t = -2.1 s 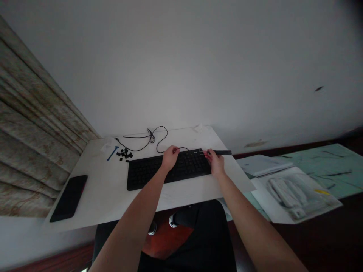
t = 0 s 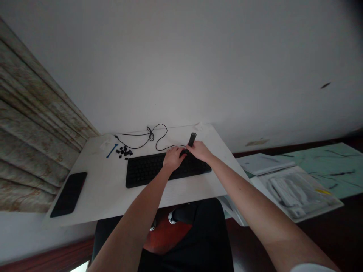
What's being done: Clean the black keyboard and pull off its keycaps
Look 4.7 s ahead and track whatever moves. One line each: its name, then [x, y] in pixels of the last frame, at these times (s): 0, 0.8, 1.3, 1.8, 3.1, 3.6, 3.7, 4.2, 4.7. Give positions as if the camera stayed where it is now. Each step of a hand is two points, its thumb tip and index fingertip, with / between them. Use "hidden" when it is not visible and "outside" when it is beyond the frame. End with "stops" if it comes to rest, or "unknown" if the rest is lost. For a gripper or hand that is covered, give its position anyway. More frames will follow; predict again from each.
black-handled keycap puller: [191, 141] [195, 143] [193, 142] [194, 143] [197, 135] [218, 151] [220, 151] [218, 150] [156, 151]
black keycap: hidden hidden hidden hidden hidden [182, 152] [175, 149] [124, 154] hidden
left hand: [185, 155]/[184, 151] [186, 155]/[185, 152] [185, 155]/[185, 152] [186, 155]/[185, 152] [186, 155]/[185, 152] [183, 153]/[183, 152] [177, 149]/[177, 150] [124, 155]/[125, 155] [132, 151]/[135, 149]
right hand: [186, 147]/[187, 150] [187, 148]/[188, 149] [186, 147]/[187, 149] [187, 147]/[188, 148] [188, 140]/[189, 142] [210, 148]/[207, 152] [210, 148]/[208, 152] [208, 149]/[208, 151] [151, 152]/[150, 160]

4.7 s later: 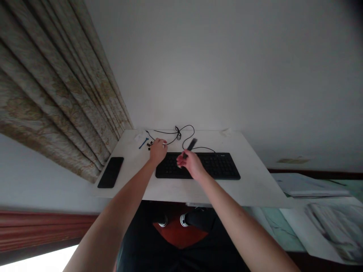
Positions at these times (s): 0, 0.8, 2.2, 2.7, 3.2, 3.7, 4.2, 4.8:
black-handled keycap puller: [189, 149] [170, 144] [164, 147] [161, 148] [160, 149] [160, 148] [163, 149] [160, 142]
left hand: [164, 146]/[166, 144] [157, 160]/[158, 155] [158, 159]/[160, 158] stops
right hand: [186, 149]/[183, 156] [162, 148]/[164, 151] [158, 154]/[159, 157] [157, 155]/[159, 157] [156, 155]/[158, 157] [156, 154]/[159, 158] [158, 153]/[159, 156] [156, 147]/[157, 151]

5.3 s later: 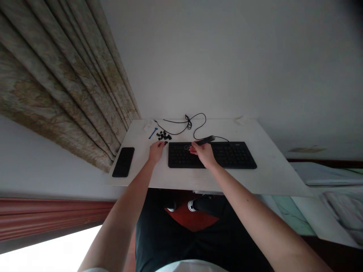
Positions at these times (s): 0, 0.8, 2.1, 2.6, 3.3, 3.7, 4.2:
black-handled keycap puller: [201, 142] [201, 140] [176, 135] [174, 135] [176, 137] [179, 137] [175, 139]
left hand: [164, 143]/[166, 144] [175, 151]/[177, 148] stops
right hand: [190, 142]/[191, 144] [191, 142]/[191, 143] [173, 143]/[175, 145] [172, 143]/[174, 146] stops

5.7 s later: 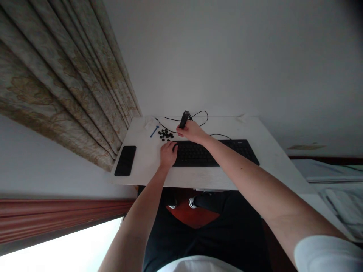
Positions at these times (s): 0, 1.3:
black-handled keycap puller: [183, 122] [189, 134]
right hand: [176, 131]/[177, 134] [181, 140]/[183, 144]

